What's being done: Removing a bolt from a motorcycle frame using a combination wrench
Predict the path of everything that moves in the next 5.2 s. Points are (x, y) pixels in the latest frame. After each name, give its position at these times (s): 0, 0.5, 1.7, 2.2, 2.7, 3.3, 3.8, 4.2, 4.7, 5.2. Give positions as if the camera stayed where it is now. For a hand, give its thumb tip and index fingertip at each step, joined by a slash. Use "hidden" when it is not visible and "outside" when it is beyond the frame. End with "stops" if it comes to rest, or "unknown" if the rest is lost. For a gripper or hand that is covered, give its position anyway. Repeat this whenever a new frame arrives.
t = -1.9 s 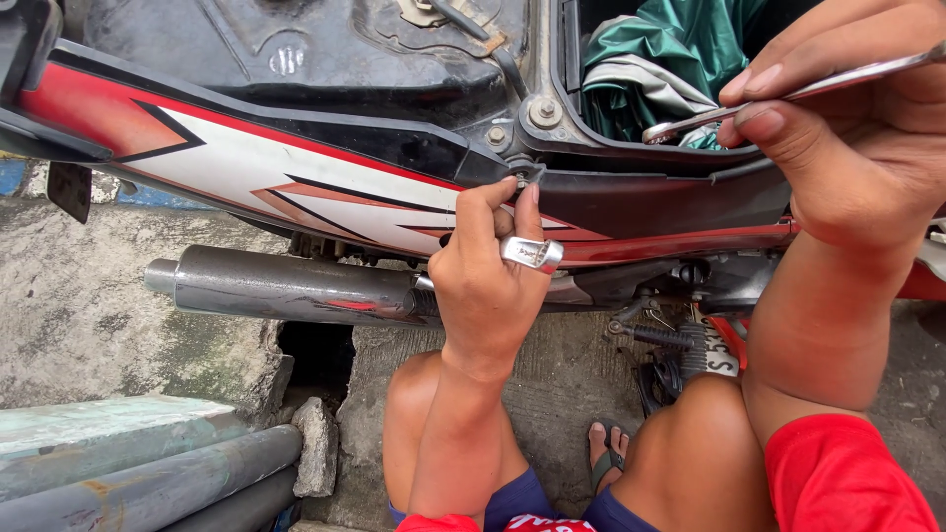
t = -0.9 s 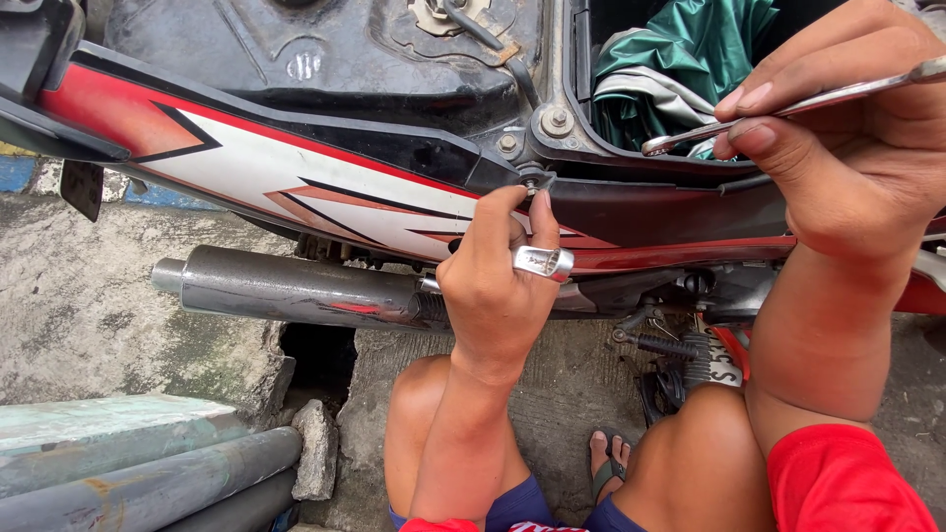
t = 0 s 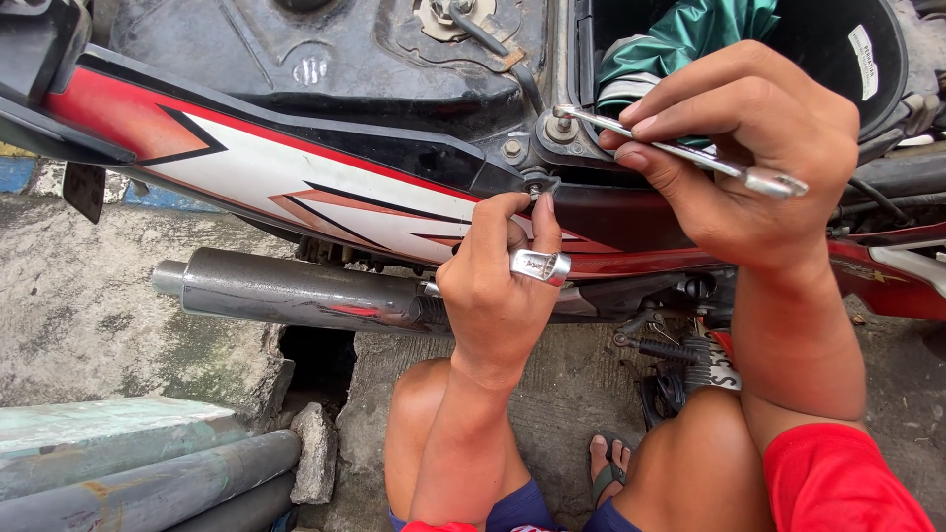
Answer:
silver combination wrench: (680, 151) (691, 137) (683, 143) (685, 144) (691, 146) (691, 140) (692, 142) (692, 141) (697, 152) (663, 133)
chrome offset socket wrench: (529, 265) (531, 264) (532, 269) (536, 266) (537, 265) (539, 268) (542, 264) (540, 265) (541, 262) (548, 257)
right hand: (604, 134)/(647, 130) (608, 119)/(658, 122) (637, 116)/(654, 124) (640, 116)/(651, 129) (644, 119)/(657, 129) (650, 113)/(661, 125) (649, 111)/(660, 124) (650, 111)/(660, 125) (652, 124)/(662, 140) (659, 135)/(682, 131)

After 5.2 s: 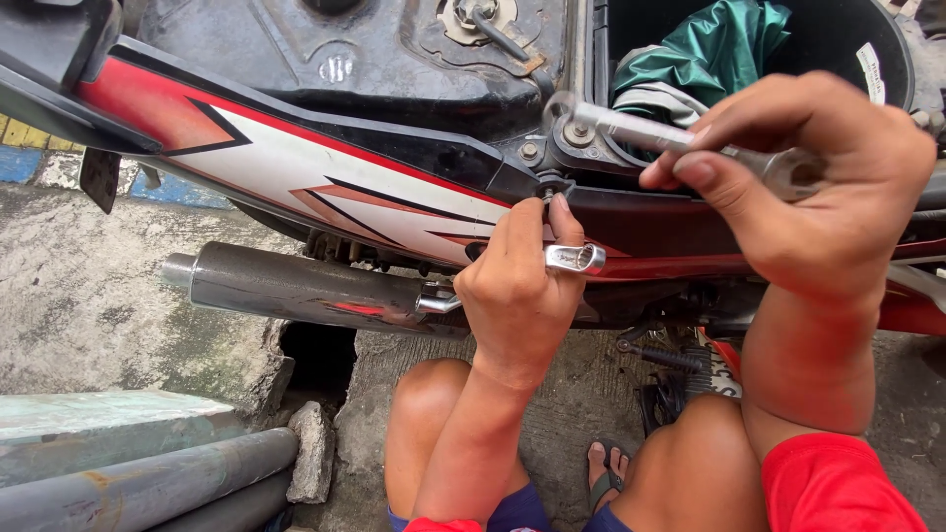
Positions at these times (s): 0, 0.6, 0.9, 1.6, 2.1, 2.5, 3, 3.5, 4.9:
silver combination wrench: (680, 140) (614, 170) (600, 173) (579, 204) (565, 214) (627, 191) (714, 175) (707, 186) (712, 184)
left hand: (556, 200)/(545, 225) (561, 202)/(545, 231) (563, 200)/(537, 204) (554, 206)/(545, 218) (603, 280)/(542, 223) (571, 208)/(543, 217) (559, 205)/(543, 216) (560, 208)/(546, 224) (561, 207)/(548, 232)
right hand: (676, 142)/(699, 139) (600, 184)/(621, 186) (601, 207)/(617, 194) (581, 252)/(595, 228) (566, 301)/(560, 232) (647, 277)/(650, 217) (759, 234)/(744, 171) (735, 243)/(729, 182) (739, 232)/(736, 176)

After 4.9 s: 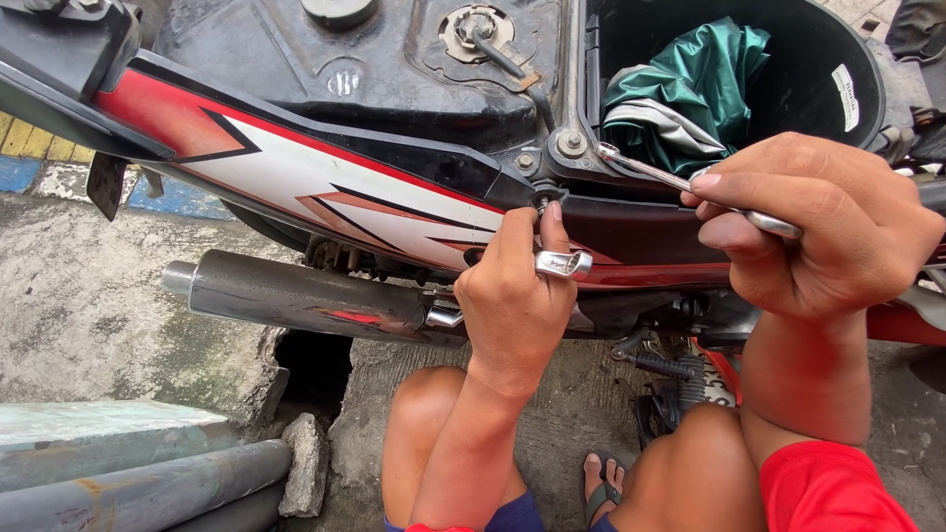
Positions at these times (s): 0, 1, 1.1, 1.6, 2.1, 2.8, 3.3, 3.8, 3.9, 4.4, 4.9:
silver combination wrench: (690, 188) (693, 191) (696, 191) (714, 187) (731, 180) (722, 117) (719, 138) (719, 146) stops
chrome offset socket wrench: (553, 265) (559, 262) (559, 263) (555, 262) (553, 276) (523, 228) (409, 203) (396, 234) (395, 235) (540, 155) (536, 142)
small metal bolt: (542, 205) (544, 203) (543, 203) (545, 204) (545, 212) (520, 146) hidden hidden hidden hidden hidden
left hand: (552, 212)/(540, 236) (552, 214)/(537, 252) (551, 212)/(538, 258) (558, 213)/(538, 223) (554, 222)/(538, 227) (521, 164)/(506, 147) (493, 139)/(529, 168) (506, 182)/(544, 113) (509, 179)/(538, 127) (518, 160)/(531, 132) (527, 151)/(537, 129)
right hand: (716, 232)/(713, 181) (728, 232)/(713, 184) (734, 229)/(718, 182) (753, 230)/(737, 181) (771, 210)/(757, 170) (780, 98)/(741, 112) (776, 129)/(733, 138) (770, 144)/(728, 148) (767, 146)/(728, 147) (759, 144)/(720, 148) (759, 139)/(724, 151)

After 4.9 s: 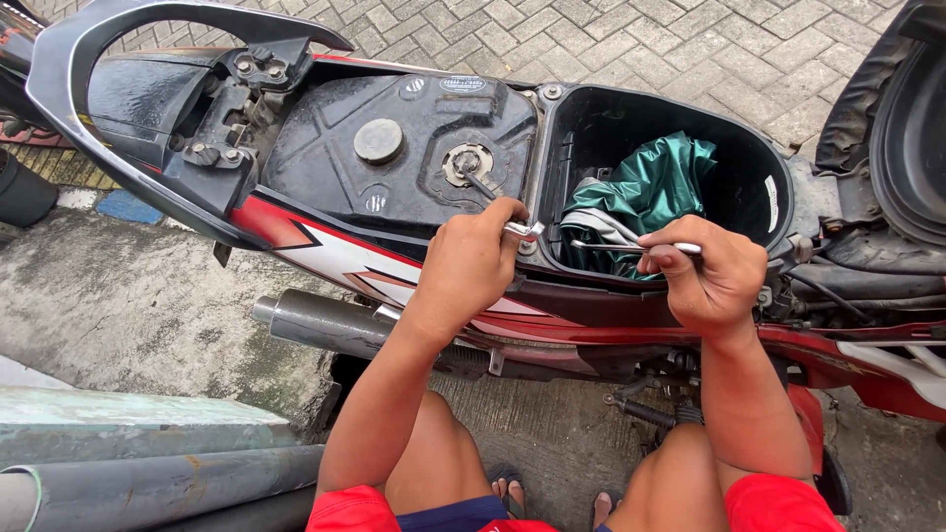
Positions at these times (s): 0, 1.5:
left hand: (510, 236)/(519, 219) (499, 242)/(503, 230)

